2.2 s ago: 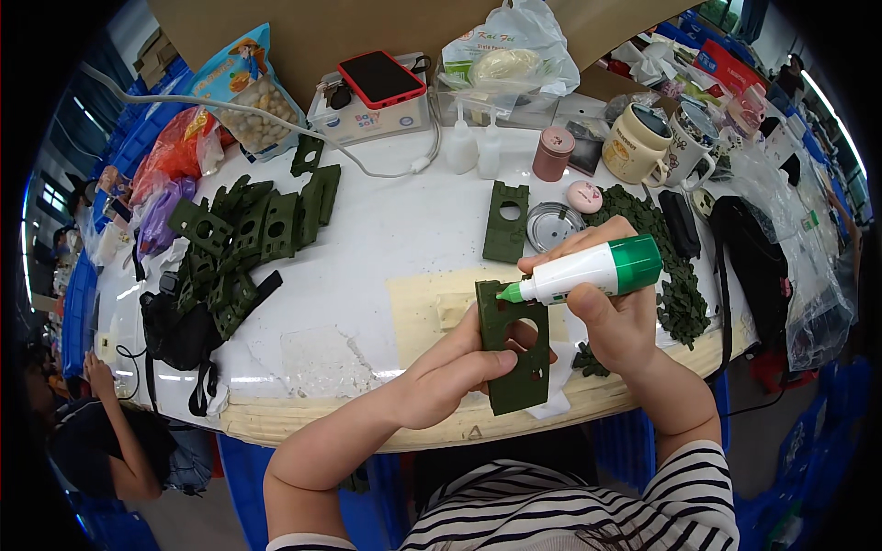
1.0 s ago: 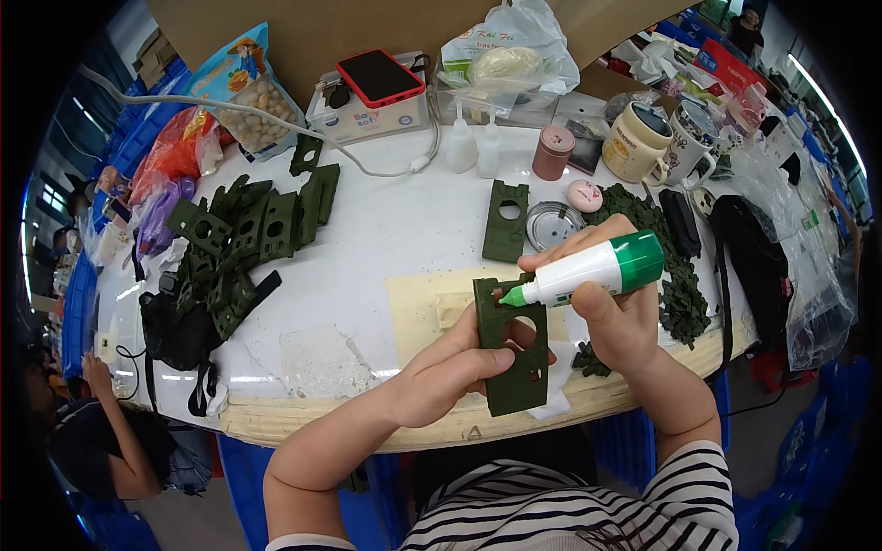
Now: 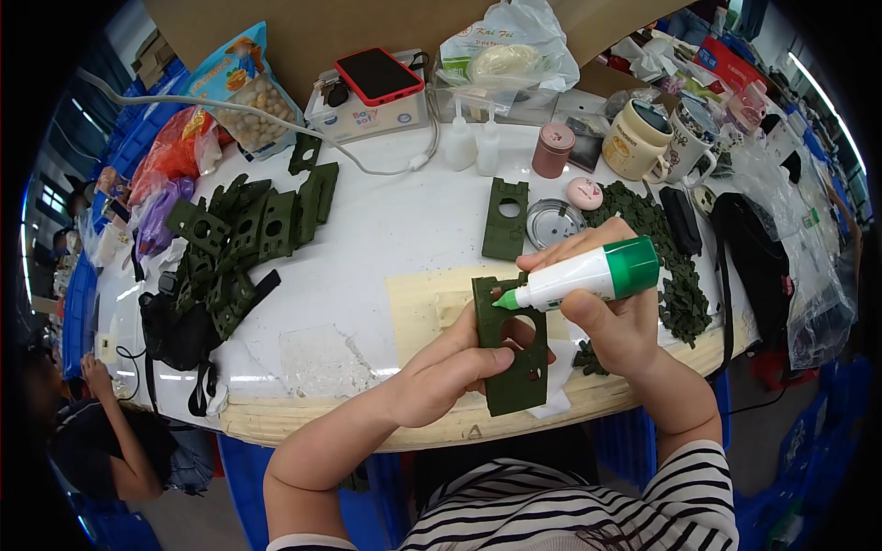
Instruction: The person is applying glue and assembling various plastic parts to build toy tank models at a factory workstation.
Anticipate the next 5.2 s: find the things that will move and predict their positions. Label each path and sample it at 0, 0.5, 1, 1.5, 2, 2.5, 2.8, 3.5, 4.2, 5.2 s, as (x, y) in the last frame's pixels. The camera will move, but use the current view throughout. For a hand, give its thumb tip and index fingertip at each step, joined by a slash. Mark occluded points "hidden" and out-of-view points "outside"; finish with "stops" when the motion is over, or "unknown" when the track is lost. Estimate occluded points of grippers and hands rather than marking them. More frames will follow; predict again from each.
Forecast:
white and green glue bottle: (584, 275) (615, 225) (611, 222) (611, 244) (607, 250) (606, 251) (606, 251) (607, 253) (609, 246) (606, 261)
green plastic tank hull plate: (513, 346) (497, 330) stops
left hand: (508, 356)/(523, 301) (499, 341)/(505, 269) (490, 336)/(505, 257) (493, 340)/(507, 278) (495, 342)/(508, 277) (493, 341)/(509, 282) (492, 341)/(507, 282) (493, 342)/(509, 286) (493, 340)/(514, 278) (491, 340)/(504, 275)
right hand: (559, 304)/(548, 269) (632, 224)/(597, 209) (597, 234)/(582, 192) (577, 268)/(582, 226) (582, 269)/(577, 242) (581, 277)/(574, 241) (581, 277)/(574, 241) (581, 278)/(573, 241) (591, 269)/(578, 238) (568, 294)/(570, 249)

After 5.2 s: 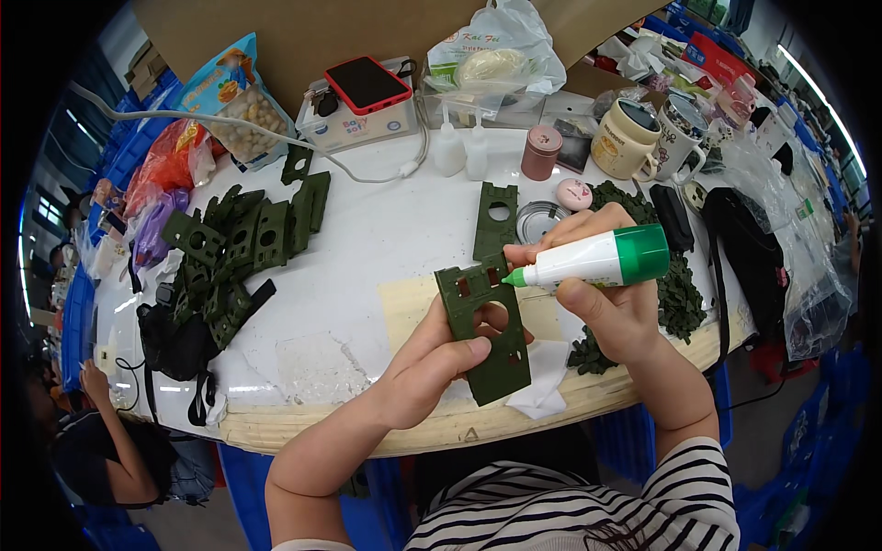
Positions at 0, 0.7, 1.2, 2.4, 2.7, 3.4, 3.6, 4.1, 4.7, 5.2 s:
white and green glue bottle: (593, 260) (592, 260) (614, 220) (625, 380) (616, 377) (598, 390) (592, 384) (581, 380) (594, 392) (600, 395)
green plastic tank hull plate: (484, 331) (484, 330) (397, 250) (347, 270) stops
white tissue: (544, 380) (544, 380) (544, 380) (547, 385) (557, 396) (545, 403) (543, 410) (545, 424) (542, 417) (540, 418)
left hand: (482, 342)/(495, 278) (481, 341)/(496, 279) (391, 253)/(403, 213) (531, 422)/(537, 411) (530, 408)/(529, 396) (521, 404)/(523, 400) (521, 409)/(522, 404) stops
right hand: (556, 294)/(556, 250) (556, 291)/(556, 251) (639, 210)/(593, 205) (636, 378)/(608, 374) (627, 375)/(599, 363) (603, 393)/(589, 369) (603, 386)/(571, 368) (606, 369)/(555, 369) (611, 396)/(570, 376) (615, 402)/(590, 376)

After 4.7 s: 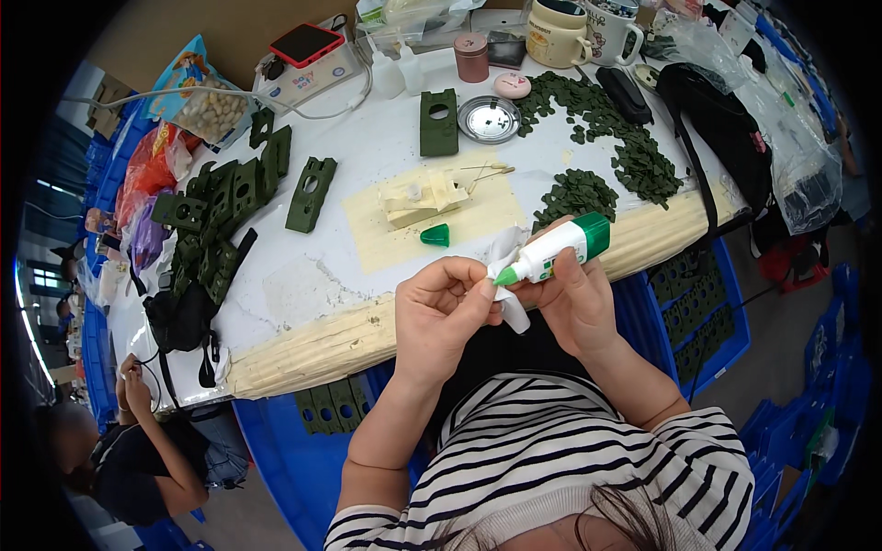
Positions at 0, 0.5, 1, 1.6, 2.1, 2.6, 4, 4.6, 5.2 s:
white and green glue bottle: (555, 248) (561, 248) (565, 245) (576, 225) (613, 219) (763, 255) hidden (499, 52) (450, 106)
green plastic tank hull plate: (311, 194) (311, 194) (311, 194) (311, 194) (311, 194) (308, 196) (331, 187) stops
green plastic tank hull plate: (181, 211) (181, 211) (181, 211) (181, 211) (181, 211) (181, 211) (136, 249) (306, 134) (411, 217)
white tissue: (506, 282) (507, 285) (510, 290) (510, 236) (507, 251) stops
left hand: (486, 283)/(488, 276) (477, 281)/(483, 269) (472, 277)/(488, 265) (510, 275)/(507, 262) (490, 276)/(475, 281) (317, 227)/(286, 224) (141, 223)/(112, 247) (292, 120)/(284, 84) (411, 214)/(425, 167)
right hand: (572, 247)/(527, 237) (577, 250)/(547, 232) (592, 238)/(544, 239) (609, 210)/(557, 223) (609, 221)/(609, 198) (767, 278)/(765, 218) (841, 402)/(849, 350) (467, 84)/(476, 29) (441, 130)/(435, 100)

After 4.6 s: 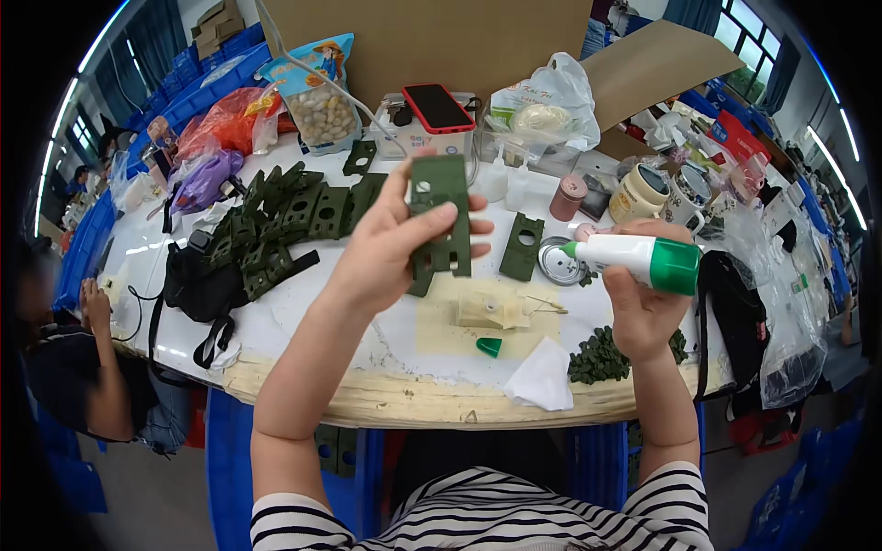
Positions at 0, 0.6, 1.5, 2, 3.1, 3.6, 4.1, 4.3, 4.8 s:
white and green glue bottle: (634, 258) (572, 266) (556, 272) (555, 272) (557, 271) (593, 246) (556, 288) (548, 290) (546, 288)
green plastic tank hull plate: (440, 215) (494, 327) (492, 328) (493, 328) hidden (483, 298) (475, 266) stops
left hand: (451, 207)/(443, 158) (508, 335)/(519, 293) stops
right hand: (604, 270)/(627, 230) (562, 284)/(559, 251) (541, 291)/(543, 259) (541, 291)/(543, 259) (546, 287)/(547, 262) (601, 250)/(582, 230) (538, 317)/(536, 277) (528, 315)/(526, 279) (526, 314)/(524, 281)

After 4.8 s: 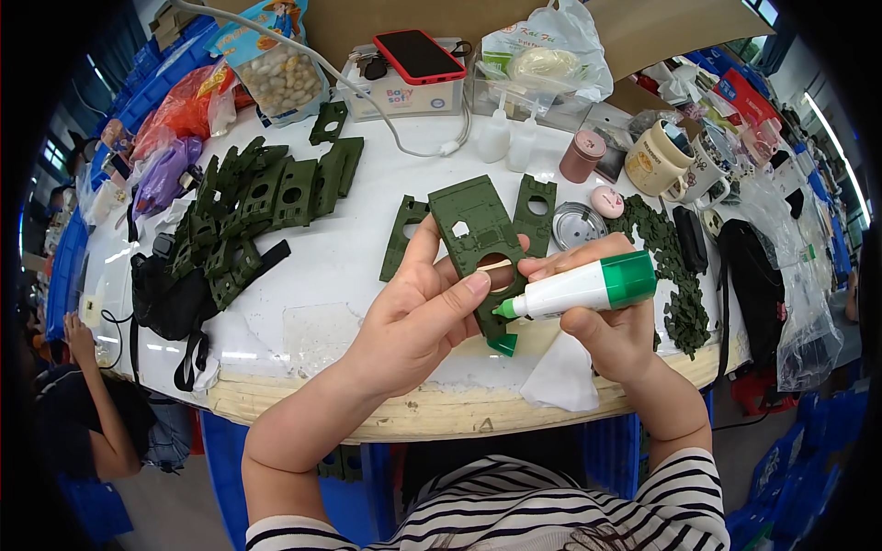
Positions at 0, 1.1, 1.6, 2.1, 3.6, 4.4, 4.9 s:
white and green glue bottle: (579, 288) (585, 280) (581, 289) (581, 289) (613, 259) stops
right hand: (554, 323)/(550, 277) (563, 313)/(549, 269) (560, 325)/(548, 275) (557, 329)/(548, 277) (597, 284)/(591, 238) (615, 282)/(590, 244) (595, 291)/(589, 248)

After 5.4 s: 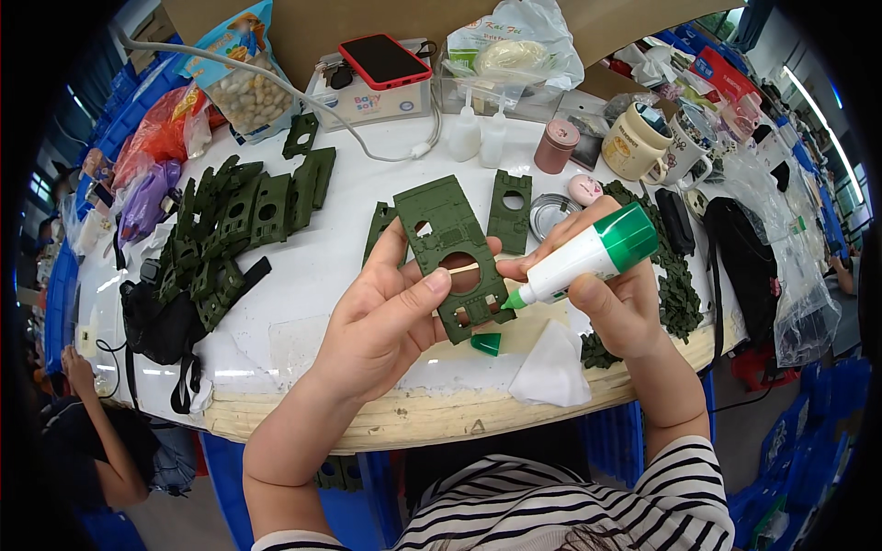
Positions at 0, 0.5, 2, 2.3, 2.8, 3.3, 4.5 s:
white and green glue bottle: (586, 255) (604, 221) (628, 169) (625, 170) (630, 158) (641, 168) (633, 161)
green plastic tank hull plate: (450, 253) (446, 251) (328, 278) stops
right hand: (572, 285)/(563, 240) (622, 219)/(574, 205) (646, 159)/(617, 157) (644, 162)/(612, 154) (645, 148)/(619, 149) (656, 156)/(632, 151) (645, 146)/(617, 151)

